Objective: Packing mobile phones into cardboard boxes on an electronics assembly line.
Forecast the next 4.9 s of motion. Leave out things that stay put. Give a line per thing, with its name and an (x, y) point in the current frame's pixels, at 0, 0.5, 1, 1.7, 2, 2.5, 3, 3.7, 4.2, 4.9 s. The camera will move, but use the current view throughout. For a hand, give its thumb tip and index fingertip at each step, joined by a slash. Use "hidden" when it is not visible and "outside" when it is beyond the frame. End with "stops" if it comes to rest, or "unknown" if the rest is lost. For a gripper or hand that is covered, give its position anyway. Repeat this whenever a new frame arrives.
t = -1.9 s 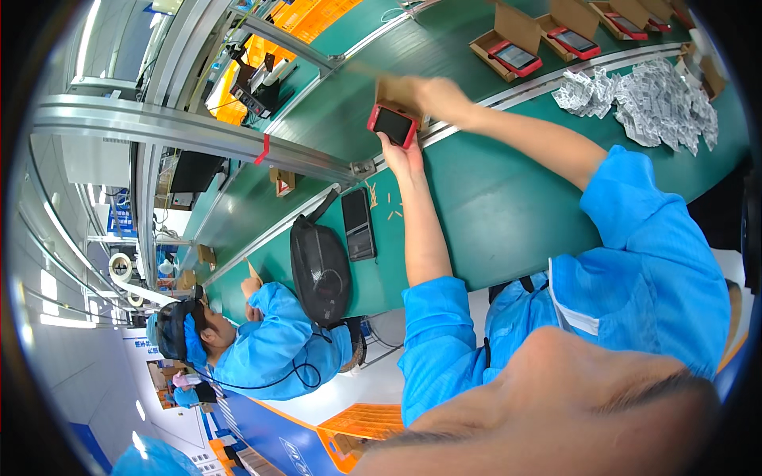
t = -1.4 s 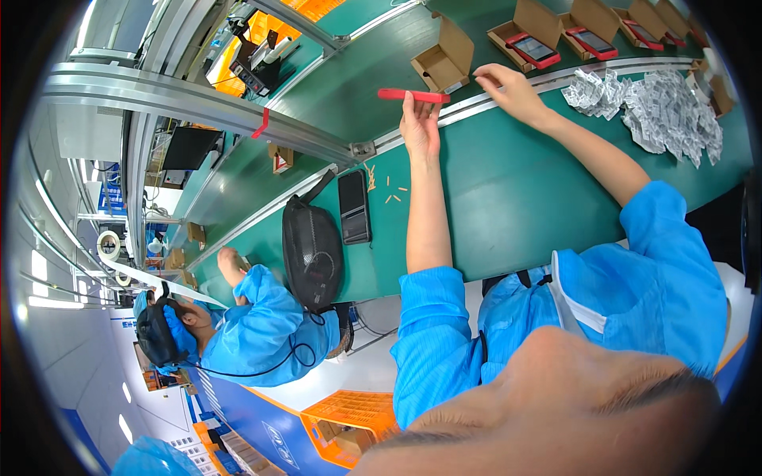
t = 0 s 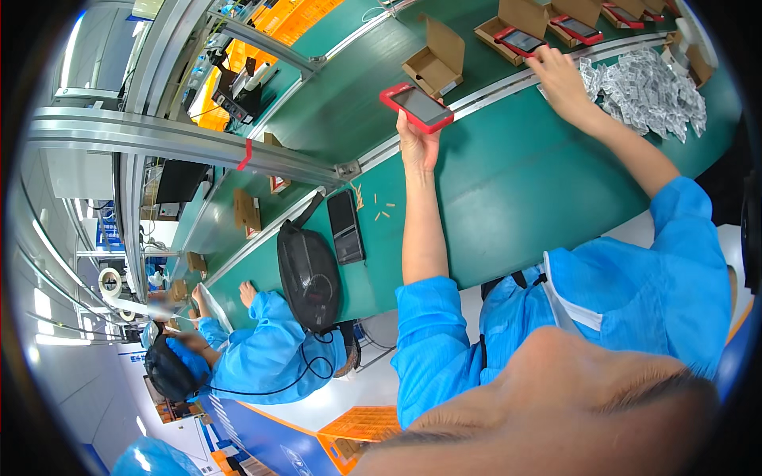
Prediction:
red mobile phone: (417, 107) (441, 82) (493, 46) stops
red mobile phone: hidden hidden hidden hidden hidden hidden hidden (352, 130) (412, 84) (392, 104)
small brown cardboard box: hidden (288, 135) (288, 135) (288, 135) (288, 135) (288, 135) (288, 135) (343, 108) (411, 74) (436, 63)
left hand: (395, 111)/(415, 94) (407, 109)/(421, 94) (426, 108)/(426, 105) unknown
right hand: (535, 80)/(533, 69) (462, 81)/(458, 92) (471, 143)/(470, 134) (473, 142)/(473, 137) (473, 141)/(473, 138) (473, 142)/(472, 138) (472, 141)/(473, 137) (472, 141)/(474, 137) (425, 78)/(425, 69) (466, 50)/(463, 55)

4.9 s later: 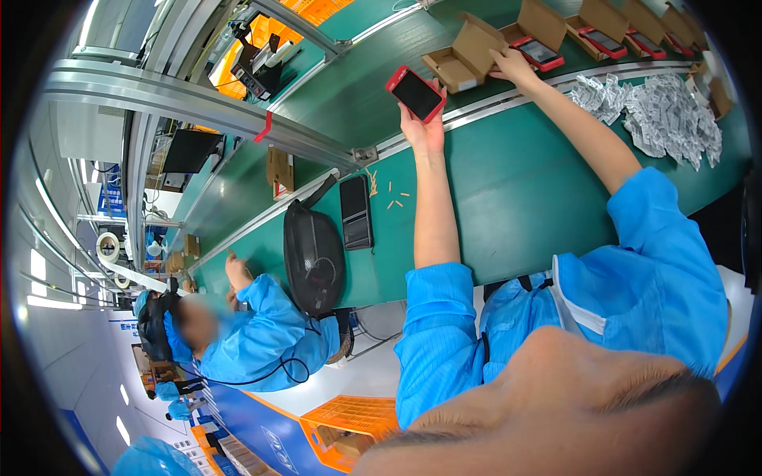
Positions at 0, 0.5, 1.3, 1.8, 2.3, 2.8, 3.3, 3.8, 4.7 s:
red mobile phone: (416, 94) (421, 95) (418, 97) (456, 94) (496, 66) (525, 52) stops
small brown cardboard box: (464, 58) (556, 28) stops
small brown cardboard box: hidden hidden hidden (304, 123) (304, 123) (304, 123) (304, 123) (304, 123) (318, 114)
left hand: (397, 101)/(412, 81) (419, 91)/(423, 92) (400, 97)/(418, 88) (432, 93)/(448, 78) (437, 91)/(442, 83) (443, 95)/(446, 90) (443, 95)/(446, 90) (442, 95)/(446, 90) (324, 115)/(320, 122)
right hand: (492, 50)/(488, 55) (462, 103)/(457, 94) (545, 92)/(548, 87) (492, 95)/(483, 108) (514, 74)/(509, 85) (498, 147)/(498, 143) stops

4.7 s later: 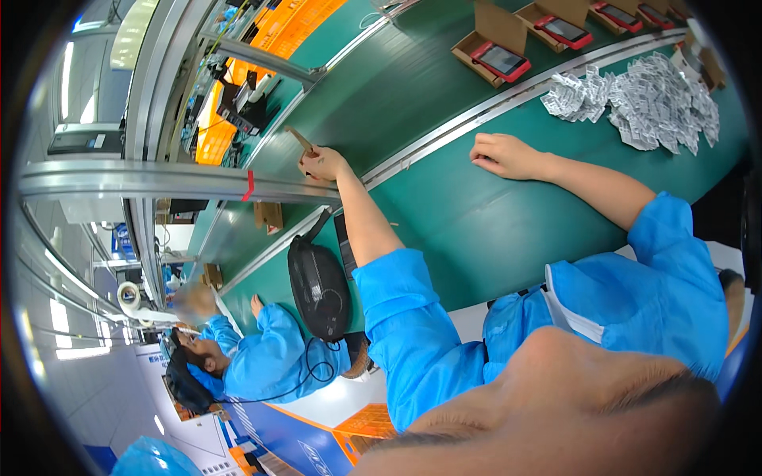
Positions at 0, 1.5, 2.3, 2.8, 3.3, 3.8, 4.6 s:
red mobile phone: (312, 159) (402, 132) (395, 145) (392, 146) (415, 133) (438, 131) (529, 67)
small brown cardboard box: (306, 149) (411, 100) (444, 98) stops
left hand: (314, 145)/(311, 152) (387, 125)/(401, 103) (415, 105)/(403, 115) (417, 103)/(403, 116) (401, 111)/(424, 99) (421, 109)/(447, 91) (446, 108)/(449, 100)
right hand: (479, 164)/(480, 160) (436, 80)/(436, 70) (450, 126)/(440, 121) (447, 124)/(440, 118) (549, 95)/(547, 89) (478, 110)/(470, 126) (482, 165)/(481, 158)

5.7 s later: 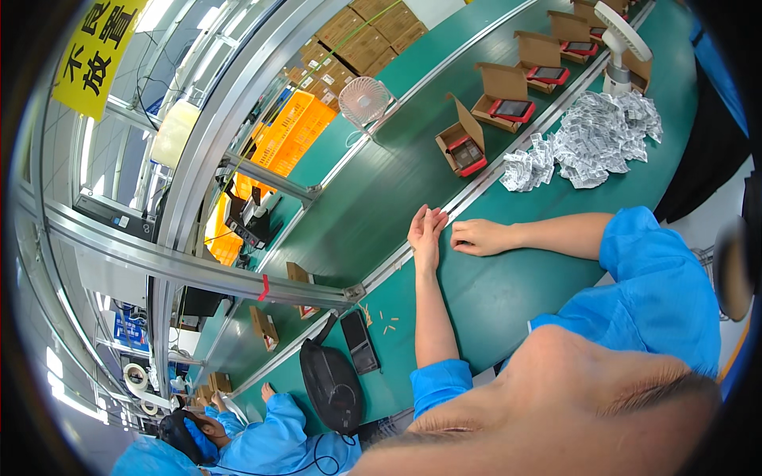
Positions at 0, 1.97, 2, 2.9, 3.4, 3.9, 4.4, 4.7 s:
red mobile phone: hidden (418, 195) (417, 195) (401, 213) (394, 220) (395, 218) (399, 216) (411, 210)
small brown cardboard box: (301, 286) (416, 188) (416, 184) (440, 154) (466, 127) stops
left hand: (427, 212)/(428, 205) (392, 212)/(392, 209) (396, 212)/(396, 209) (382, 224)/(394, 206) (386, 220)/(395, 222) (391, 217)/(394, 221) (392, 217)/(401, 215) (410, 211)/(400, 215)
right hand: (459, 251)/(459, 248) (430, 191)/(438, 185) (428, 191)/(436, 185) (452, 157)/(458, 158) (421, 226)/(427, 225) (420, 219)/(420, 220) (420, 214)/(418, 217) (440, 220)/(441, 224)

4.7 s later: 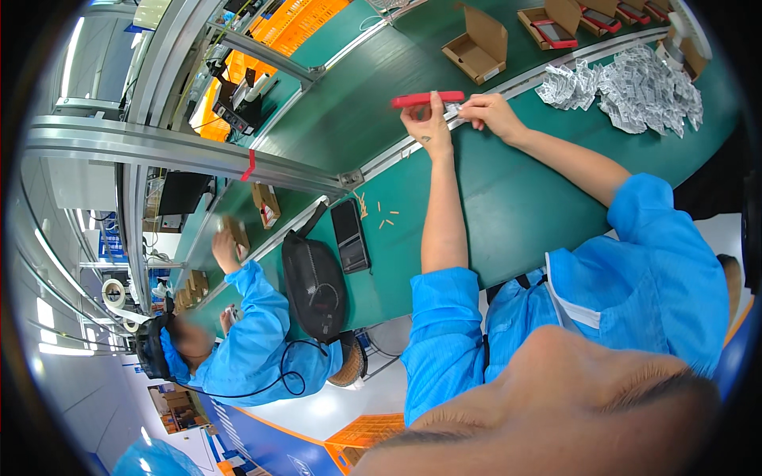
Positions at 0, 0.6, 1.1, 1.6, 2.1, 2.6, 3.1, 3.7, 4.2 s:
red mobile phone: (427, 99) (430, 109) (447, 104) (492, 54) (541, 33) stops
small white label: (452, 112) (544, 94) hidden hidden hidden hidden hidden hidden hidden
left hand: (432, 95)/(417, 99) (400, 105)/(424, 90) (410, 102)/(443, 82) (420, 97)/(451, 84) (454, 90)/(465, 87) (458, 97)/(462, 93) stops
right hand: (465, 111)/(464, 117) (542, 106)/(553, 102) (512, 108)/(518, 111) (514, 56)/(505, 67) (482, 175)/(479, 169) (476, 174)/(475, 172) (475, 174)/(474, 172) stops

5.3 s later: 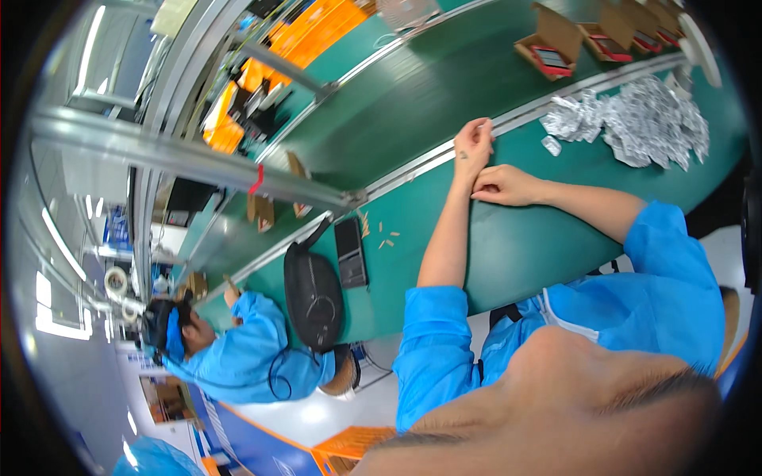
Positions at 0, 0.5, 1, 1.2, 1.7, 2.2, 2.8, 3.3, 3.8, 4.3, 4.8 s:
red mobile phone: hidden hidden (354, 167) (423, 123) (425, 111) (399, 136) (413, 130) (412, 135) (419, 130) (453, 110) (487, 83)
small brown cardboard box: (298, 181) (298, 181) (351, 143) (424, 112) (426, 95) (424, 95) (455, 86) stops
left hand: (489, 123)/(489, 121) (326, 149)/(303, 178) (358, 120)/(351, 119) (405, 99)/(397, 98) (428, 125)/(425, 118) (386, 141)/(401, 120) (413, 126)/(415, 125) (410, 130)/(423, 129) (397, 135)/(415, 116) (420, 125)/(443, 113) (444, 124)/(452, 118)
right hand: (479, 200)/(481, 196) (482, 198)/(484, 197) (484, 196)/(486, 196) (480, 185)/(481, 178) (447, 114)/(447, 102) (459, 90)/(464, 90) (454, 136)/(450, 128) (462, 161)/(459, 157) (522, 113)/(523, 101) (481, 110)/(474, 123) (488, 185)/(488, 183)

